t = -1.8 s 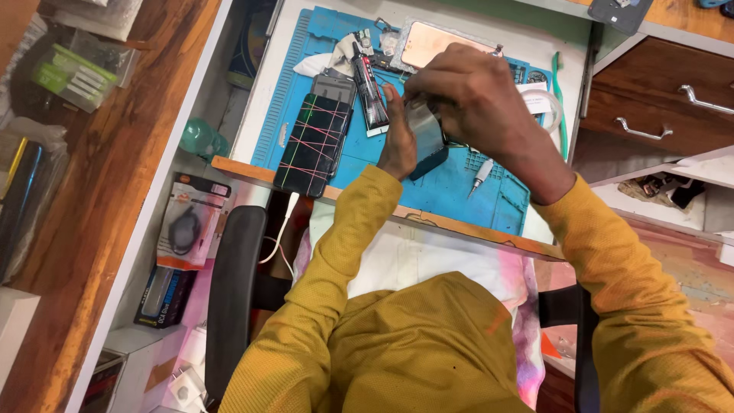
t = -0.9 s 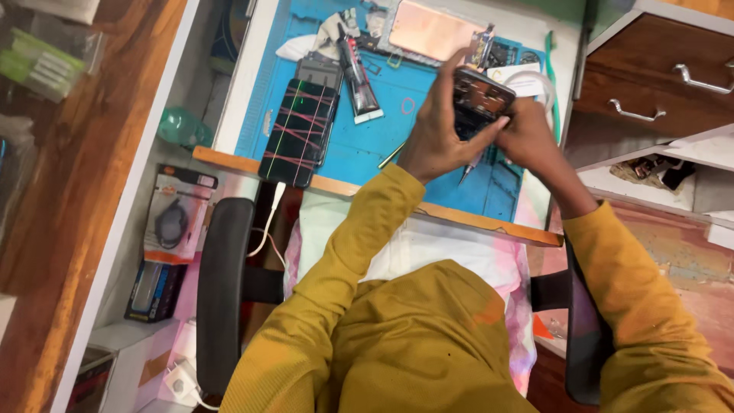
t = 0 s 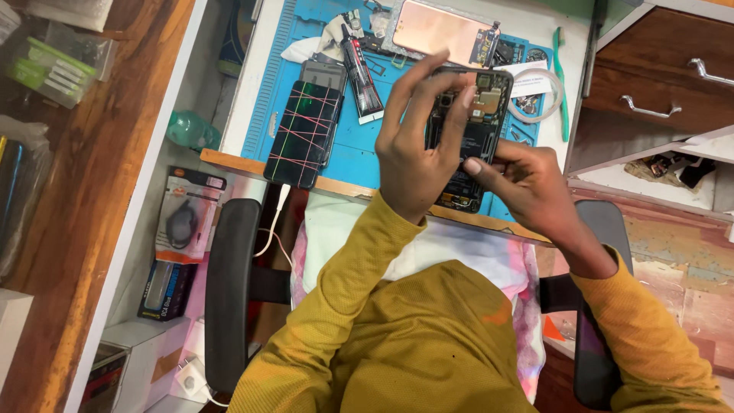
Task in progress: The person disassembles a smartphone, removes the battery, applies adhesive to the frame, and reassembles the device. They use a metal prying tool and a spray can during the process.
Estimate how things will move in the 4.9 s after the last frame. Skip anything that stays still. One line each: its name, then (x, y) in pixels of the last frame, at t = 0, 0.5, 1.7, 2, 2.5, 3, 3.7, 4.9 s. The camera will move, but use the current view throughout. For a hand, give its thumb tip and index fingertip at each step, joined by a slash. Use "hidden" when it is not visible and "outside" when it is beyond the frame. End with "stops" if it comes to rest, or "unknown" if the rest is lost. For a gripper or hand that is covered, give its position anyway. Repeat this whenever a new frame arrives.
left hand: (468, 99)/(460, 80) (450, 96)/(447, 81) (455, 93)/(444, 85) (456, 97)/(448, 95) (456, 99)/(452, 93) (459, 100)/(455, 87) (461, 103)/(448, 88) (453, 99)/(455, 88)
right hand: (472, 168)/(464, 163) (458, 168)/(456, 153) (459, 167)/(470, 165) (464, 163)/(474, 156) (466, 161)/(478, 158) (463, 164)/(471, 159) (462, 163)/(476, 162) (461, 163)/(478, 169)

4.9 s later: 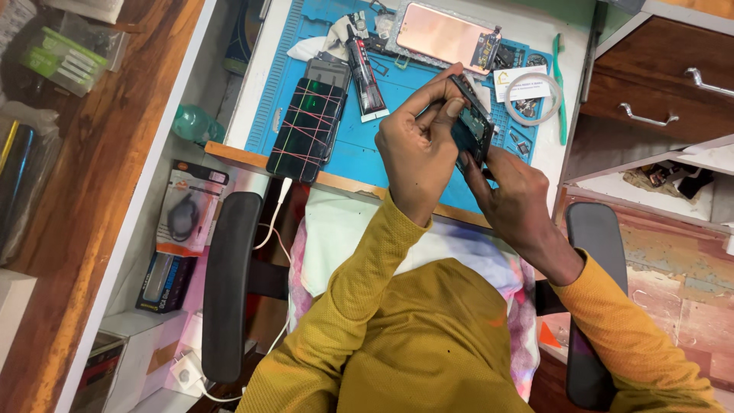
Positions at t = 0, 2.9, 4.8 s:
black opened smartphone: (470, 124) (535, 162) (417, 137)
left hand: (458, 98)/(460, 87) (600, 7)/outside (376, 102)/(422, 90)
right hand: (464, 161)/(481, 168) (546, 184)/(525, 183) unknown

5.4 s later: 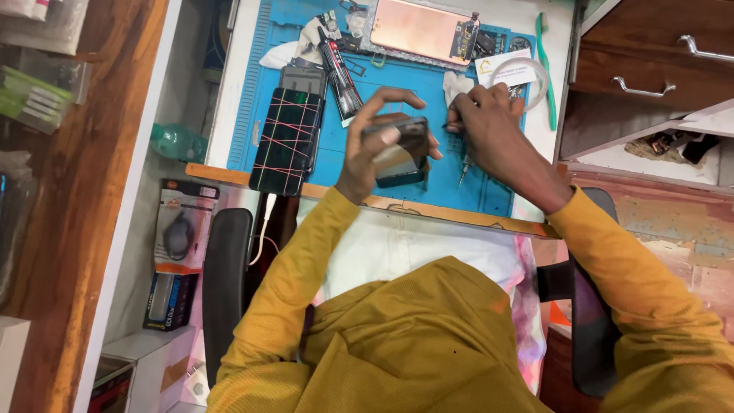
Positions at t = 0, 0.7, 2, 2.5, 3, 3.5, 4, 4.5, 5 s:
black opened smartphone: (398, 151) (403, 158) (385, 127) (379, 158) (370, 246) (378, 288) (388, 287) (387, 286) (384, 282)
aerosol spray can: hidden hidden hidden outside outside (492, 167) (489, 163) (481, 158) (477, 147)
thin metal prying blade: (452, 127) (421, 140) (356, 79) (327, 98) (360, 147) (406, 181) (413, 177) (408, 173) (398, 165)
left hand: (395, 136)/(417, 104) (419, 156)/(401, 101) (399, 90)/(384, 68) (366, 110)/(334, 83) (403, 198)/(341, 105) (423, 241)/(414, 139) (430, 238)/(408, 126) (422, 237)/(396, 117) (421, 229)/(379, 109)
right hand: (460, 124)/(456, 116) (422, 137)/(420, 122) unknown

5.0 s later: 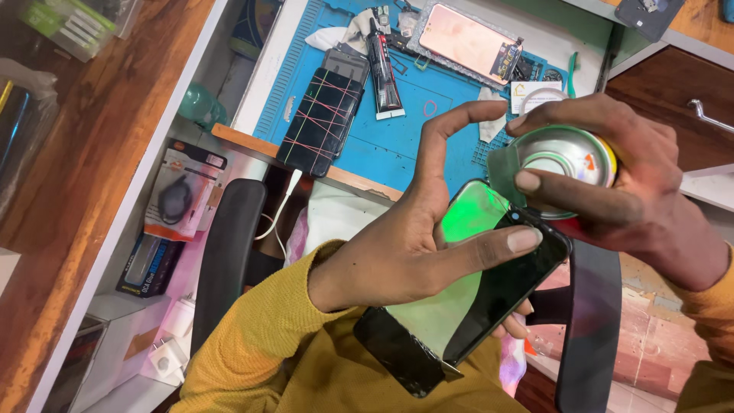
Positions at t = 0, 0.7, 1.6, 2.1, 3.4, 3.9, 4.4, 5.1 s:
black opened smartphone: (463, 287) (453, 279) (456, 289) (454, 290) (459, 115) (449, 112) (451, 112) (460, 116)
thin metal prying blade: (503, 173) (495, 172) (502, 184) (497, 182) (464, 42) (446, 50) (449, 50) (474, 62)
left hand: (532, 242)/(483, 113) (526, 240)/(504, 116) (532, 247)/(507, 126) (530, 248)/(503, 125) (493, 70)/(490, 40) (467, 69)/(474, 51) (428, 46)/(485, 52) (452, 58)/(497, 87)
right hand: (508, 186)/(510, 178) (524, 210)/(502, 190) (532, 217)/(504, 193) (525, 208)/(498, 193) unknown

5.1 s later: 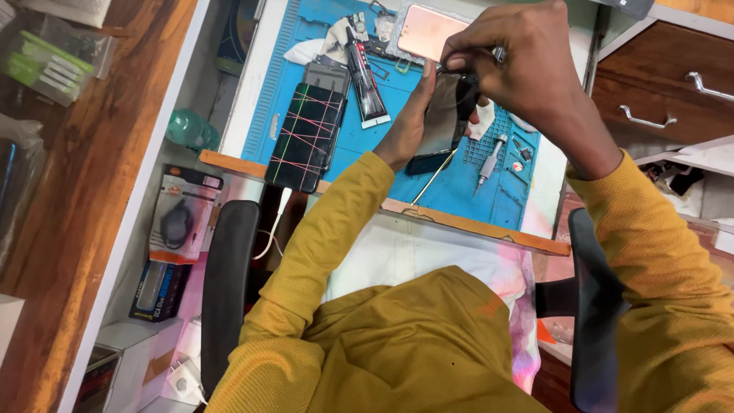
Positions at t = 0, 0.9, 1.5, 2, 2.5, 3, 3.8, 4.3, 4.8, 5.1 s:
black opened smartphone: (443, 119) (449, 126) (461, 122) (459, 125) (459, 126) (461, 128) (458, 129) (459, 124) (449, 122) (446, 122)
thin metal prying blade: (447, 67) (451, 75) (467, 77) (467, 80) (466, 82) (471, 91) (471, 92) (502, 84) (484, 92) hidden
left hand: (426, 65)/(476, 86) (430, 72)/(477, 96) (444, 81)/(485, 107) (447, 79)/(490, 97) (447, 89)/(478, 98) (451, 84)/(496, 78) (451, 81)/(483, 71) (433, 85)/(487, 65) (427, 82)/(484, 68) (427, 80)/(476, 68)
right hand: (466, 55)/(455, 51) (476, 63)/(458, 61) (490, 69)/(475, 65) (493, 71)/(472, 73) (493, 72)/(477, 71) (494, 88)/(492, 77) (492, 82)/(481, 80) (511, 84)/(514, 75) (478, 93)/(492, 85) (473, 87)/(480, 73)

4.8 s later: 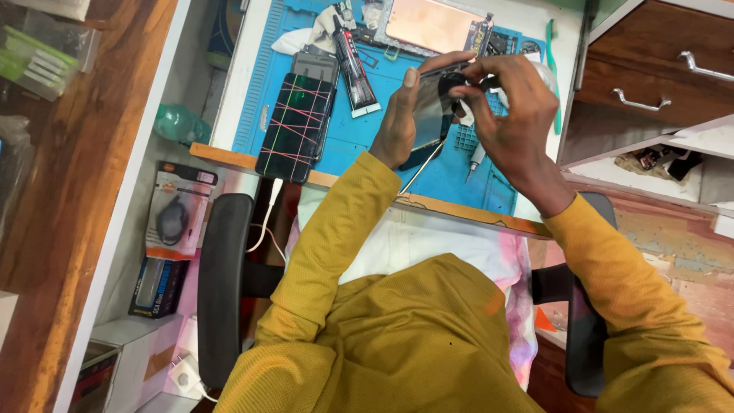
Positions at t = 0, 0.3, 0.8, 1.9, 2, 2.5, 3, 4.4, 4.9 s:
black opened smartphone: (434, 112) (431, 112) (426, 111) (424, 113) (432, 99) (432, 109) (435, 109) (416, 127) (430, 148)
left hand: (408, 72)/(467, 56) (410, 70)/(460, 56) (418, 62)/(458, 56) (451, 85)/(467, 78) (458, 87)/(460, 72) (453, 81)/(450, 64) (454, 87)/(452, 74) (422, 72)/(427, 69) (423, 117)/(424, 86)
right hand: (462, 81)/(475, 73) (457, 76)/(464, 61) (465, 93)/(458, 74) (460, 92)/(452, 118) (457, 92)/(453, 117) (454, 109)/(439, 129) (456, 124)/(436, 144) (422, 149)/(412, 168) (440, 156)/(432, 171)

